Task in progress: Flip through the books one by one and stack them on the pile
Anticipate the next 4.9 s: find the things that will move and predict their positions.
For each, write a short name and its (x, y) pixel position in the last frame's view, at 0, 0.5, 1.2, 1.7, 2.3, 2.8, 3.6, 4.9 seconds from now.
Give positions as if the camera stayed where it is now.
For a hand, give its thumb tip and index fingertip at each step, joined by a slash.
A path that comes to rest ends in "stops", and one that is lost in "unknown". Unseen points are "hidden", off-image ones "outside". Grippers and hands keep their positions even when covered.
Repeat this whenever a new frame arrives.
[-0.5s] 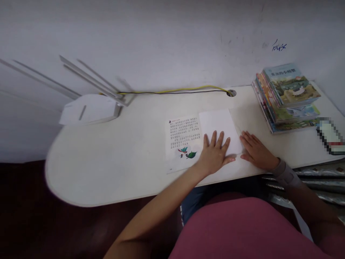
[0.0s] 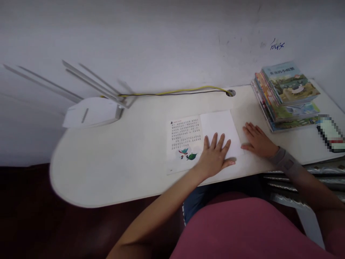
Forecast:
open picture book: (204, 142) (204, 143) (205, 139) (205, 137) (206, 138) (208, 138) hidden (210, 138)
left hand: (234, 163)/(230, 142) (236, 164)/(231, 142) (225, 158)/(224, 136) (220, 155)/(221, 135) (221, 154)/(221, 135) (223, 154)/(222, 134) unknown

